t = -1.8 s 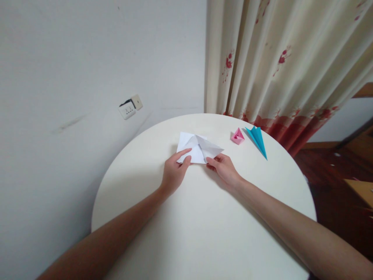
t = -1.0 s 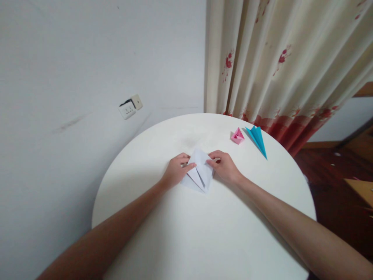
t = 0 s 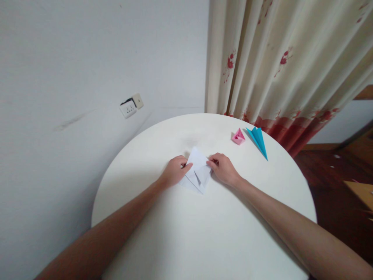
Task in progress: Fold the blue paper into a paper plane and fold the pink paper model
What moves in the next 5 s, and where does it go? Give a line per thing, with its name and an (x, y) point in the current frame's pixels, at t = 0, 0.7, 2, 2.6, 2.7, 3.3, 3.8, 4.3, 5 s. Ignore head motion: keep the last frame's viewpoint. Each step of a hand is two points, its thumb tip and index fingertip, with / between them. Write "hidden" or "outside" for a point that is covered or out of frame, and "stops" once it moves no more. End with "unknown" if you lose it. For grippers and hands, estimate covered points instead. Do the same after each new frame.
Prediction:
white origami paper: (198, 170) (196, 169) (198, 173) (198, 173) (198, 173) (197, 175) (189, 171) (193, 177) (191, 180)
left hand: (192, 163)/(188, 171) (192, 161)/(191, 164) (196, 163)/(192, 166) (195, 163)/(194, 165) (195, 163)/(193, 165) (194, 155)/(187, 169) (188, 151)/(193, 161) (193, 155)/(196, 157) (187, 156)/(196, 156)
right hand: (208, 162)/(209, 167) (207, 161)/(202, 159) (207, 161)/(208, 167) (206, 162)/(205, 166) (207, 162)/(207, 167) (203, 162)/(200, 167) (189, 177)/(190, 154) (203, 160)/(197, 160) (195, 166)/(195, 169)

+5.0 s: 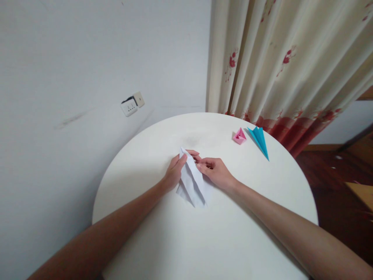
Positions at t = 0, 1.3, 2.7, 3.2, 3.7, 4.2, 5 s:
white origami paper: (191, 179) (193, 176) (196, 173) (197, 178) (199, 167) (197, 172) (192, 166)
left hand: (188, 155)/(197, 155) (197, 162)/(201, 157) (192, 161)/(194, 162) (195, 174)/(199, 161) (195, 180)/(199, 163) (193, 185)/(198, 166) (188, 165)/(187, 172)
right hand: (195, 165)/(195, 169) (200, 167)/(201, 169) (204, 166)/(206, 155) (201, 172)/(195, 161) (202, 172)/(206, 157) (208, 169)/(205, 169) (202, 169)/(203, 171)

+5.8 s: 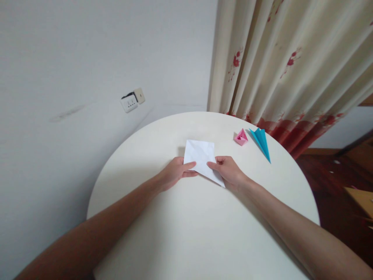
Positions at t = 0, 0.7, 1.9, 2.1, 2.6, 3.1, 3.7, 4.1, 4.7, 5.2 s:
white origami paper: (201, 158) (203, 168) (202, 167) (202, 167) (197, 165) (195, 167) (197, 173) (199, 172) (195, 172) (197, 175)
left hand: (198, 161)/(201, 164) (203, 176)/(205, 165) (193, 170)/(199, 164) (192, 166)/(198, 163) (191, 159)/(189, 165) (190, 155)/(192, 152) (193, 156)/(195, 152) (195, 161)/(196, 153) (185, 175)/(192, 163) (190, 179)/(189, 178)
right hand: (206, 163)/(210, 168) (208, 170)/(206, 162) (214, 177)/(207, 162) (214, 169)/(208, 164) (208, 160)/(210, 167) (205, 155)/(208, 170) (202, 161)/(207, 171) (204, 164)/(205, 161) (200, 168)/(199, 168) (200, 170)/(201, 170)

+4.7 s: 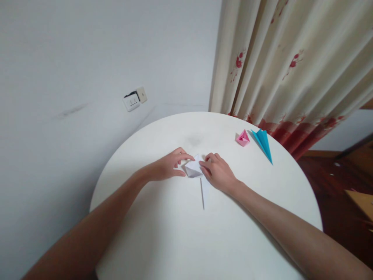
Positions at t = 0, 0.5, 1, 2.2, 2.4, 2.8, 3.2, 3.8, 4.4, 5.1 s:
white origami paper: (198, 172) (199, 175) (200, 171) (202, 169) (203, 168) (200, 169) (199, 169) (200, 164) (204, 164) (206, 165)
left hand: (187, 175)/(194, 163) (192, 179)/(191, 177) (198, 182)/(201, 162) (196, 177)/(206, 165) (197, 183)/(204, 167) (198, 181)/(203, 166) (194, 177)/(200, 163) (197, 177)/(197, 155) (201, 183)/(205, 166) (201, 174)/(199, 172)
right hand: (202, 168)/(201, 168) (203, 170)/(203, 170) (207, 168)/(211, 167) (210, 166)/(211, 162) (209, 166)/(211, 161) (205, 168)/(202, 155) unknown

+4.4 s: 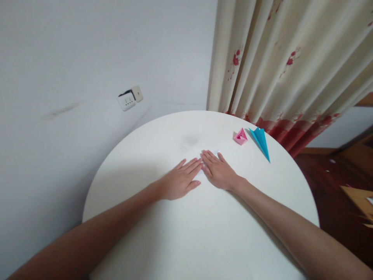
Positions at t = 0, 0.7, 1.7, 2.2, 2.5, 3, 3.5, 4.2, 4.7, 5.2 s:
white origami paper: (202, 164) (204, 165) (202, 167) (202, 167) (203, 168) (203, 159) (201, 165) (196, 159) (199, 161) (196, 158)
left hand: (199, 183)/(203, 166) (199, 174)/(197, 172) (199, 166)/(203, 165) (201, 173)/(203, 170) (199, 172)/(202, 171) (199, 159)/(198, 162) (202, 163)/(201, 169) (197, 158)/(198, 162) (203, 162)/(202, 168) (201, 159)/(201, 162)
right hand: (204, 166)/(201, 155) (218, 162)/(219, 161) (208, 166)/(208, 167) (205, 173)/(203, 166) (205, 173)/(204, 169) (211, 152)/(216, 135) (201, 164)/(203, 170) (205, 158)/(204, 160) (203, 159)/(207, 162) (201, 162)/(197, 165)

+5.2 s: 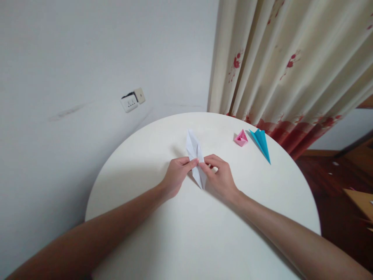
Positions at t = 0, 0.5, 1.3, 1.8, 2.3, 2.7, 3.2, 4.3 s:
left hand: (200, 160)/(201, 163) (202, 161)/(204, 164) (197, 156)/(204, 166) (198, 159)/(198, 165) (200, 161)/(195, 159) (198, 160)/(193, 152) (199, 163)/(197, 164) (201, 162)/(201, 164)
right hand: (201, 163)/(197, 166) (198, 164)/(197, 174) (200, 165)/(202, 178) (199, 166)/(204, 177) (202, 162)/(206, 166) (203, 161)/(206, 165) (202, 162)/(204, 167) (205, 155)/(204, 159)

